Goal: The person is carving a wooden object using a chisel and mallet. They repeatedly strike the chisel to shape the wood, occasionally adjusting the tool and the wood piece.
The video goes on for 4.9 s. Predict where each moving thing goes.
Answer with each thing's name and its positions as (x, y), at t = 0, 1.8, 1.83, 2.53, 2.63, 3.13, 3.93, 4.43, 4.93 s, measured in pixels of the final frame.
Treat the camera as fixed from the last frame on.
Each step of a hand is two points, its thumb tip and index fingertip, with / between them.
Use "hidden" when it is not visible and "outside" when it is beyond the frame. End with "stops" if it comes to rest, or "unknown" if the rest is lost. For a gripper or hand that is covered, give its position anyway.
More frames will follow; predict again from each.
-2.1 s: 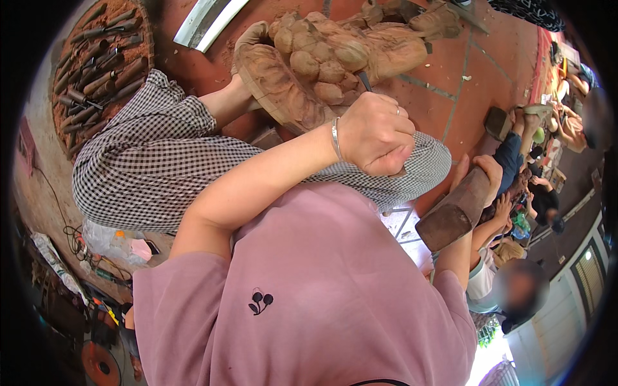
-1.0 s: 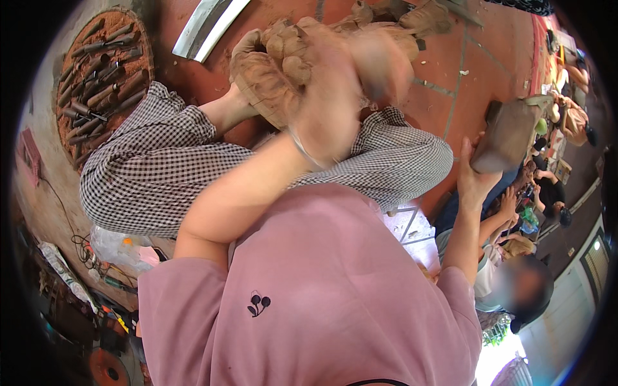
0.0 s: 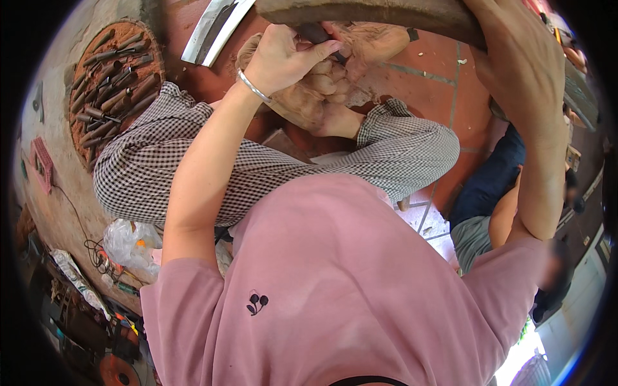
dark wooden bar mallet: (406, 12) (467, 35) (463, 35) (491, 73) (490, 70) (484, 64) (472, 60) (474, 63) (468, 61)
dark-handled carving chisel: (317, 37) (352, 18) (353, 17) (392, 36) (390, 35) (387, 33) (390, 31) (387, 37) (394, 25)
left hand: (336, 44)/(328, 33) (339, 26)/(344, 24) (370, 38)/(368, 24) (435, 25)/(416, 25) (433, 19)/(415, 20) (432, 15)/(416, 13) (425, 24)/(406, 17) (419, 33)/(404, 25) (432, 22)/(419, 19)
right hand: (472, 23)/outside (470, 70)/(473, 35) (466, 73)/(470, 39) (471, 86)/(477, 81) (470, 85)/(476, 80) (464, 78)/(471, 69) (447, 82)/(458, 65) (449, 85)/(461, 63) (445, 87)/(456, 75)

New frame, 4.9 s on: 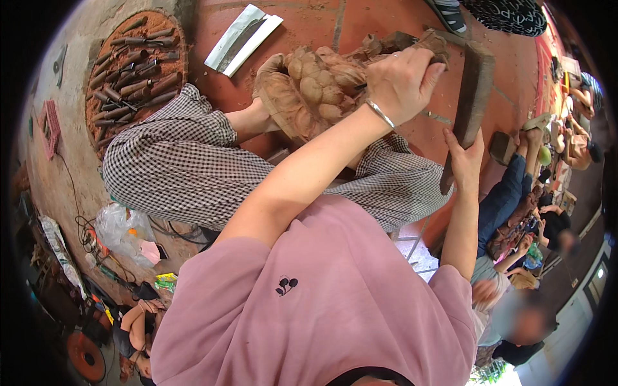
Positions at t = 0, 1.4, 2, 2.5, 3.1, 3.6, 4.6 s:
dark wooden bar mallet: (470, 106) (475, 97) (462, 101) (462, 100) (461, 101) (488, 103) (501, 93)
dark-handled carving chisel: (406, 68) (413, 91) (400, 82) (398, 83) (397, 74) (399, 77) (394, 74)
left hand: (440, 68)/(429, 64) (447, 83)/(434, 70) (435, 83)/(422, 67) (432, 80)/(418, 66) (428, 71)/(416, 63) (438, 75)/(423, 62) (425, 71)/(411, 60)
right hand: (445, 129)/(457, 119) (453, 119)/(467, 104) (455, 119)/(470, 103) (456, 120)/(469, 105) (451, 127)/(464, 108) (458, 124)/(470, 118) (464, 116)/(479, 103)

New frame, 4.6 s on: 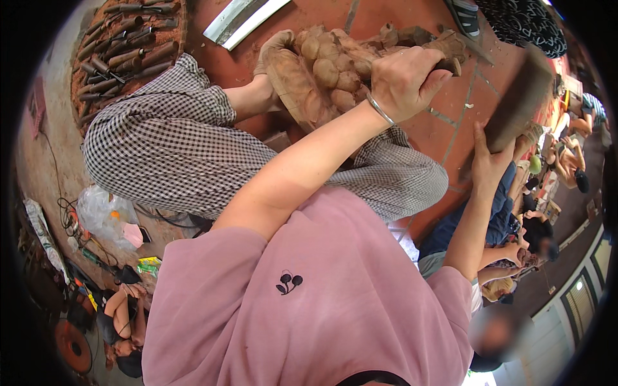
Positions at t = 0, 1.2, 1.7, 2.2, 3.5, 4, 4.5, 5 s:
dark wooden bar mallet: (515, 108) (477, 106) (499, 116) (496, 116) (402, 130) (387, 136) (382, 139) (378, 153)
dark-handled carving chisel: (417, 70) (424, 80) (426, 87) (421, 85) (388, 48) (363, 31) (361, 44) (431, 124)
carved wooden statue: (353, 69) (353, 69) (353, 69) (353, 69) (370, 83) (367, 79) (366, 77) (353, 64)
left hand: (451, 74)/(437, 60) (454, 90)/(443, 72) (462, 94)/(451, 76) (454, 94)/(442, 77) (375, 81)/(373, 48) (366, 53)/(361, 44) (366, 70)/(359, 45) (429, 124)/(439, 112)
right hand: (476, 122)/(491, 112) (464, 126)/(482, 116) (465, 129)/(477, 127) (457, 130)/(474, 118) (402, 117)/(394, 119) (391, 118)/(385, 118) (388, 120)/(384, 123) (403, 120)/(397, 120)

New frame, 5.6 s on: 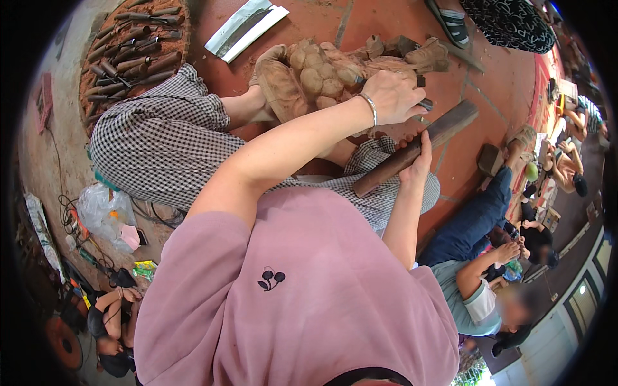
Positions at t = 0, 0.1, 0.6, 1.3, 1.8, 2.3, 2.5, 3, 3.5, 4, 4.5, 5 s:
dark wooden bar mallet: (417, 148) (419, 148) (430, 143) (429, 145) (432, 147) (433, 151) (439, 149) (441, 140) stops
dark-handled carving chisel: (398, 94) (397, 93) (395, 84) (399, 85) (399, 87) (399, 87) (401, 85) (402, 77) (400, 78) (400, 79) (401, 81) (398, 83)
left hand: (421, 111)/(413, 96) (418, 109)/(412, 94) (424, 96)/(414, 85) (425, 99)/(416, 86) (428, 106)/(419, 92) (428, 105)/(418, 90) (431, 102)/(419, 88) (430, 87)/(419, 75) (429, 88)/(419, 75) (430, 90)/(421, 77) (431, 95)/(424, 79) (429, 97)/(420, 82)
right hand: (422, 133)/(417, 132) (421, 134)/(418, 133) (413, 147)/(418, 144) (413, 150)/(417, 146) (412, 152)/(415, 148) (417, 152)/(419, 146) (423, 151)/(425, 143) (422, 147)/(427, 141) (424, 147)/(429, 139) (422, 148)/(427, 139) (421, 151)/(428, 141) (417, 153)/(425, 144)

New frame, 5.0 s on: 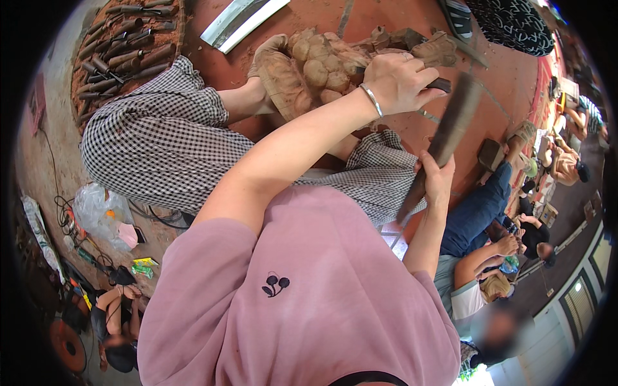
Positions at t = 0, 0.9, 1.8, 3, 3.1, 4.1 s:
dark wooden bar mallet: (446, 140) (445, 137) (450, 138) (456, 138) (455, 136) (459, 126)
dark-handled carving chisel: (406, 78) (408, 74) (407, 73) (410, 71) (410, 71) (408, 63)
left hand: (437, 94)/(429, 78) (441, 90)/(426, 75) (445, 88)/(429, 73) (448, 87)/(431, 73) (447, 86)/(430, 72) (452, 75)/(436, 57)
right hand: (422, 150)/(429, 140) (427, 148)/(433, 138) (428, 146)/(434, 135) (434, 146)/(438, 135) (433, 146)/(438, 136) (439, 139)/(446, 127)

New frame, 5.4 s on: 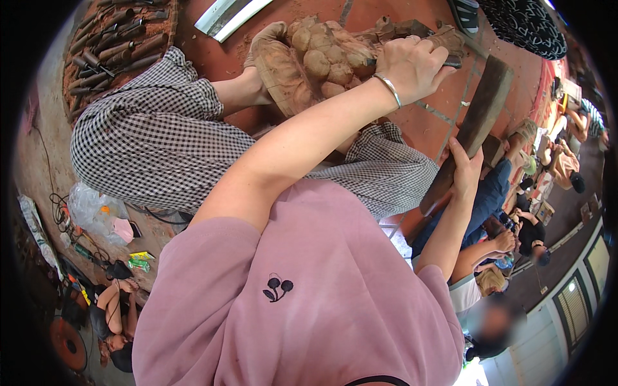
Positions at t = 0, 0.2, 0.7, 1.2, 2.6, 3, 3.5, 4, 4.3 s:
dark wooden bar mallet: (473, 128) (472, 129) (471, 129) (466, 127) (402, 144) (404, 141) (410, 134) stops
dark-handled carving chisel: (415, 62) (416, 63) (417, 63) (417, 62) (98, 49) hidden hidden hidden hidden
left hand: (449, 73)/(433, 62) (451, 74)/(434, 63) (454, 77)/(442, 62) (454, 76)/(442, 60) (103, 45)/(88, 48) (85, 91)/(89, 90) (92, 91)/(99, 103) (91, 80)/(94, 82) (111, 79)/(113, 97)
right hand: (451, 138)/(456, 126) (449, 135)/(455, 124) (445, 137)/(452, 125) (444, 138)/(451, 125) (408, 126)/(400, 133) stops

